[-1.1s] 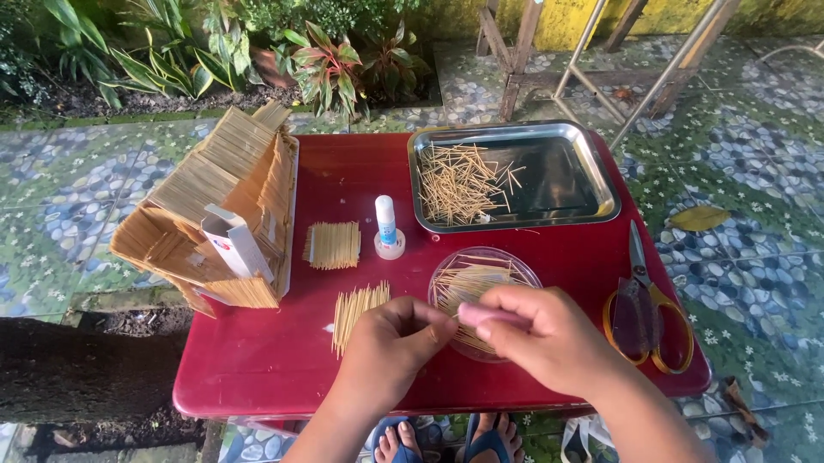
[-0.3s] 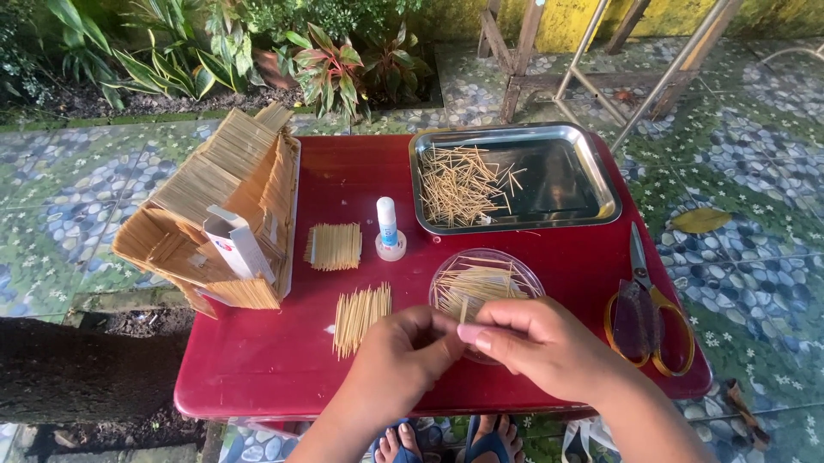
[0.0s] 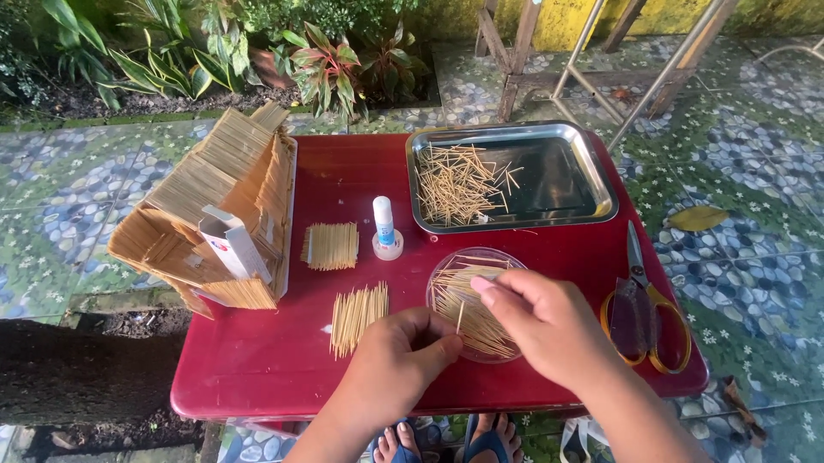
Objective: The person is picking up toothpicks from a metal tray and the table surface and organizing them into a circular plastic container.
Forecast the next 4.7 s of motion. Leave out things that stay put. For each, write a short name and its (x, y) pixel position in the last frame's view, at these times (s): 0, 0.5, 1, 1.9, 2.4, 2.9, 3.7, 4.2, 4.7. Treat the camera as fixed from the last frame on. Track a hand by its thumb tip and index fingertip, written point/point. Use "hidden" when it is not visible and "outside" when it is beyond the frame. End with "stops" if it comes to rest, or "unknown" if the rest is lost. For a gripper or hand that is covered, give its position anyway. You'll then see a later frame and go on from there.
small pink tool: (484, 286) (471, 320) (495, 277) (507, 315) (512, 305) (521, 285) (474, 310) (486, 332) (486, 287)
single toothpick: (460, 318) (432, 325) (404, 333) (404, 333) (409, 323) (425, 319) (454, 311) (464, 317) (461, 320)
left hand: (455, 343)/(455, 352) (451, 339)/(456, 357) (341, 322)/(340, 322) (391, 306)/(395, 322) (409, 333)/(392, 328) (390, 310)/(382, 313) (463, 334)/(459, 334) (467, 344)/(465, 353) (458, 337)/(461, 355)
right hand: (475, 299)/(481, 327) (465, 317)/(501, 351) (491, 284)/(507, 319) (496, 329)/(505, 322) (495, 311)/(522, 337) (496, 292)/(512, 320) (477, 316)/(477, 339) (464, 340)/(479, 358) (481, 304)/(485, 327)

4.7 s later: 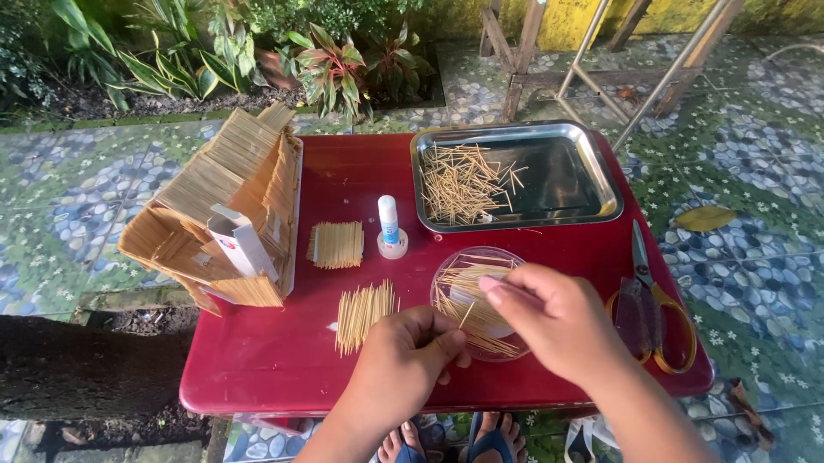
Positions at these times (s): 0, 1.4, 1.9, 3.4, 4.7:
small pink tool: (491, 284) (506, 320) (499, 329) (493, 333) (502, 332)
single toothpick: (465, 318) (454, 329) (460, 332) (468, 351) (446, 312)
left hand: (462, 334)/(465, 352) (459, 338)/(459, 336) (461, 338)/(463, 349) (467, 342)/(468, 349) (447, 319)/(451, 331)
right hand: (485, 301)/(489, 325) (471, 370)/(457, 293) (464, 379)/(449, 299) (471, 373)/(475, 340) (477, 331)/(474, 331)

